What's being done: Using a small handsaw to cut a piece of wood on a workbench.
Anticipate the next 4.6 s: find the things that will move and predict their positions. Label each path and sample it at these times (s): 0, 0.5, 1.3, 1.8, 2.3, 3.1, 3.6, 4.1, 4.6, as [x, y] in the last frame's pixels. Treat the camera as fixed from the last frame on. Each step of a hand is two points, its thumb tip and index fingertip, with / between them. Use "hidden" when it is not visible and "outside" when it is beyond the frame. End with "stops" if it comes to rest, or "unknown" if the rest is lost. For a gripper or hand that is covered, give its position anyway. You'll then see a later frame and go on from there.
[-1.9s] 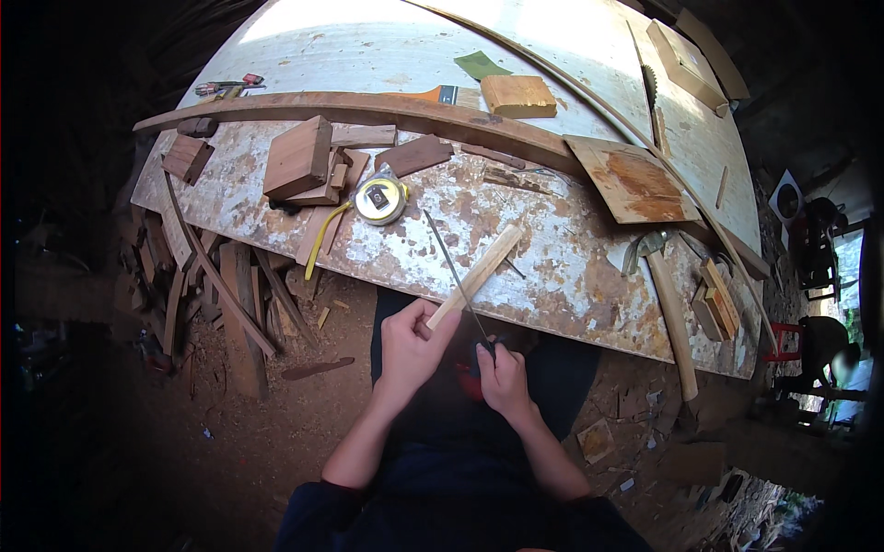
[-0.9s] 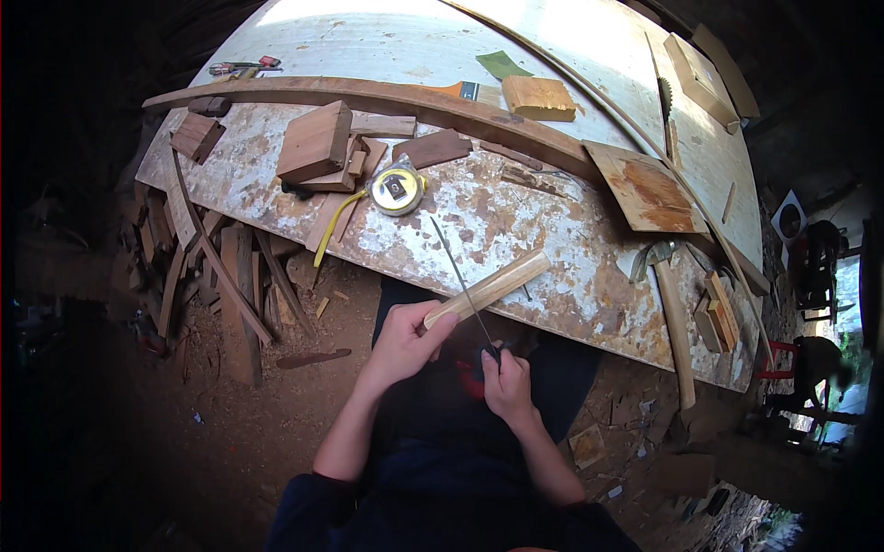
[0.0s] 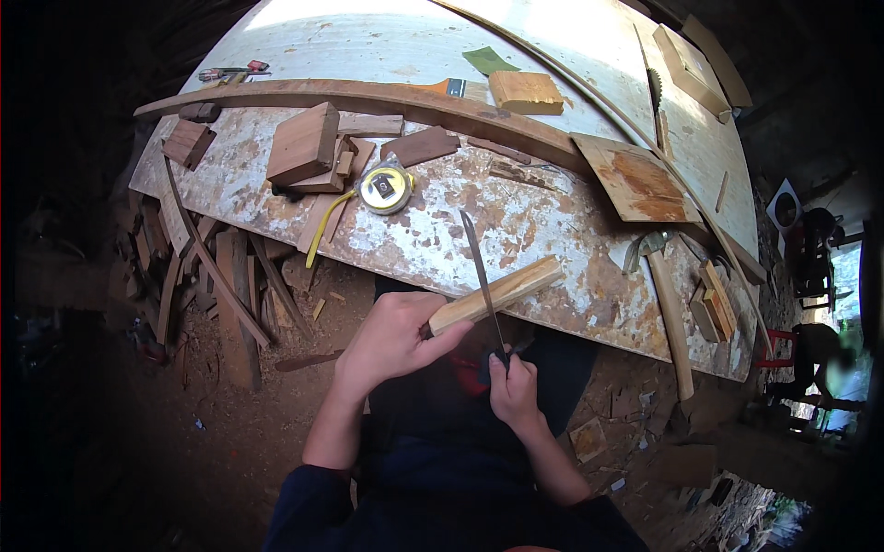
light wooden stick with a nail: [495, 297] [497, 298] [501, 302] [468, 278] [469, 292] [498, 305] [503, 314] [489, 292] [490, 296]
small handsaw with red and black handle: [489, 304] [487, 306] [479, 304] [444, 301] [452, 300] [483, 330] [477, 322] [465, 294] [475, 305]
left hand: [463, 328]/[443, 323] [468, 335]/[440, 331] [469, 340]/[433, 333] [441, 317]/[412, 312] [440, 330]/[414, 323] [463, 342]/[427, 334] [461, 360]/[442, 338] [452, 323]/[455, 324] [455, 311]/[463, 323]
right hand: [490, 357]/[490, 356] [492, 361]/[492, 361] [487, 362]/[489, 359] [472, 352]/[474, 349] [472, 349]/[475, 349] [482, 361]/[484, 357] [485, 352]/[486, 350] [482, 348]/[483, 348] [485, 357]/[487, 356]

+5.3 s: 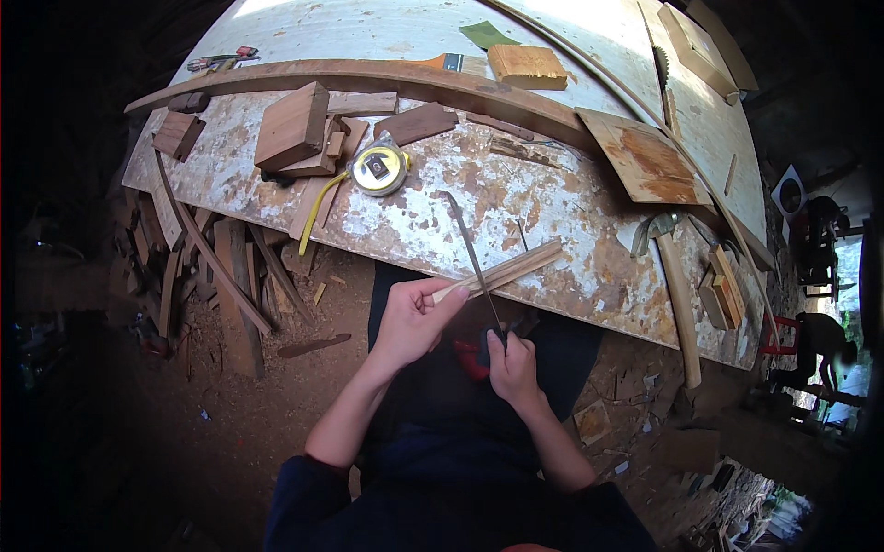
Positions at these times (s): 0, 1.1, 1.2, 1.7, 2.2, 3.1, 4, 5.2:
light wooden stick with a nail: [499, 275] [499, 278] [501, 279] [500, 280] [484, 281] [489, 287] [490, 285] [490, 294]
small handsaw with red and black handle: [482, 286] [493, 322] [484, 294] [491, 318] [464, 294] [473, 304] [479, 305] [492, 320]
left hand: [465, 292]/[471, 297] [465, 293]/[471, 296] [464, 292]/[472, 294] [462, 295]/[471, 301] [450, 300]/[456, 310] [455, 307]/[460, 315] [453, 309]/[457, 313] [462, 321]/[458, 315]
right hand: [491, 337]/[493, 336] [489, 334]/[490, 335] [484, 329]/[486, 328] [485, 334]/[488, 329] [475, 332]/[478, 325] [476, 327]/[478, 327] [477, 326]/[477, 323] [485, 337]/[486, 341]

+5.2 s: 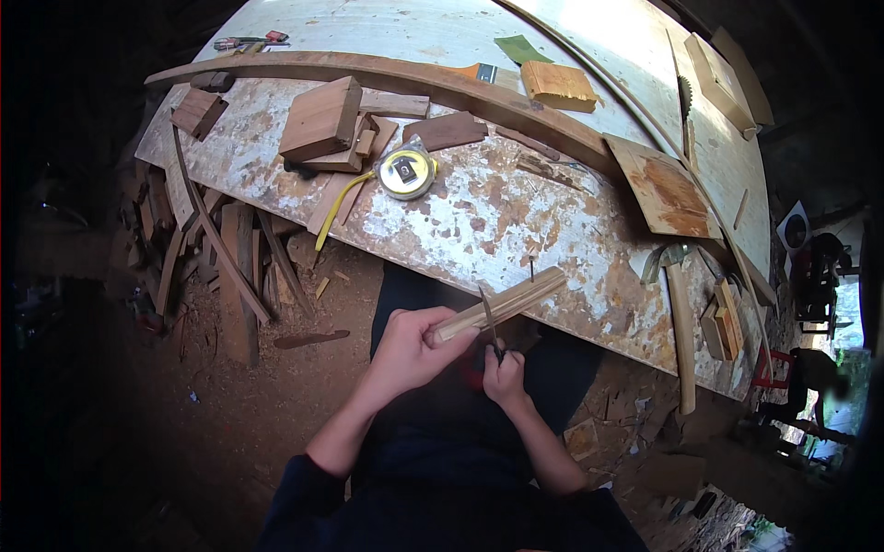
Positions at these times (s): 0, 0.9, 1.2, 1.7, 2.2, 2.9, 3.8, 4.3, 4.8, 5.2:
small handsaw with red and black handle: [493, 331] [495, 344] [496, 344] [488, 336] [492, 328] [493, 336] [477, 335] [468, 340] [467, 329] [477, 339]
left hand: [468, 333]/[463, 326] [472, 348]/[467, 330] [473, 351]/[467, 335] [472, 355]/[468, 334] [467, 348]/[458, 333] [472, 349]/[456, 336] [466, 349]/[447, 336] [466, 353]/[453, 338] [465, 349]/[446, 340] [471, 353]/[447, 343]

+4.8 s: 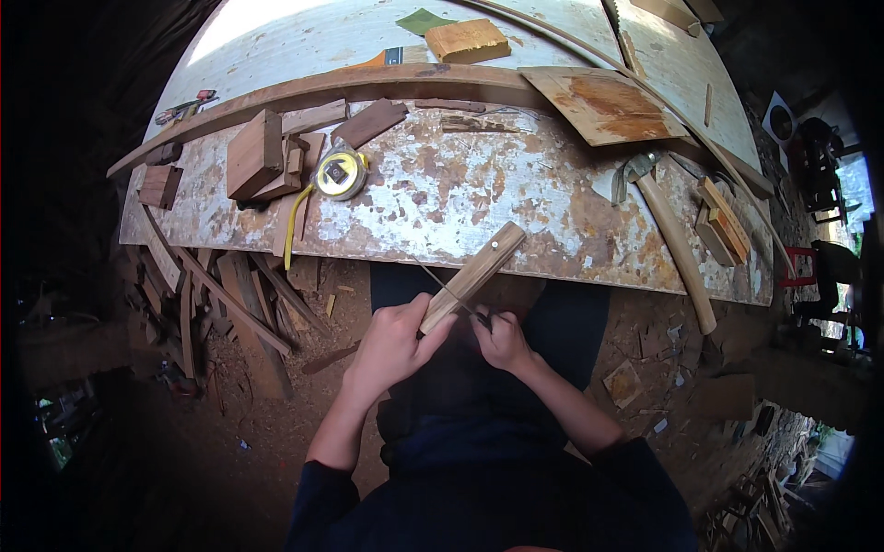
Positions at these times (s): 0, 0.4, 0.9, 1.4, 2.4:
light wooden stick with a nail: [472, 279] [477, 278] [488, 279] stops
small handsaw with red and black handle: [461, 302] [474, 309] [491, 311] [481, 301] [492, 308]
left hand: [451, 320]/[430, 315] [458, 322]/[432, 318] [463, 322]/[441, 312] [468, 322]/[439, 317] [472, 325]/[443, 318]

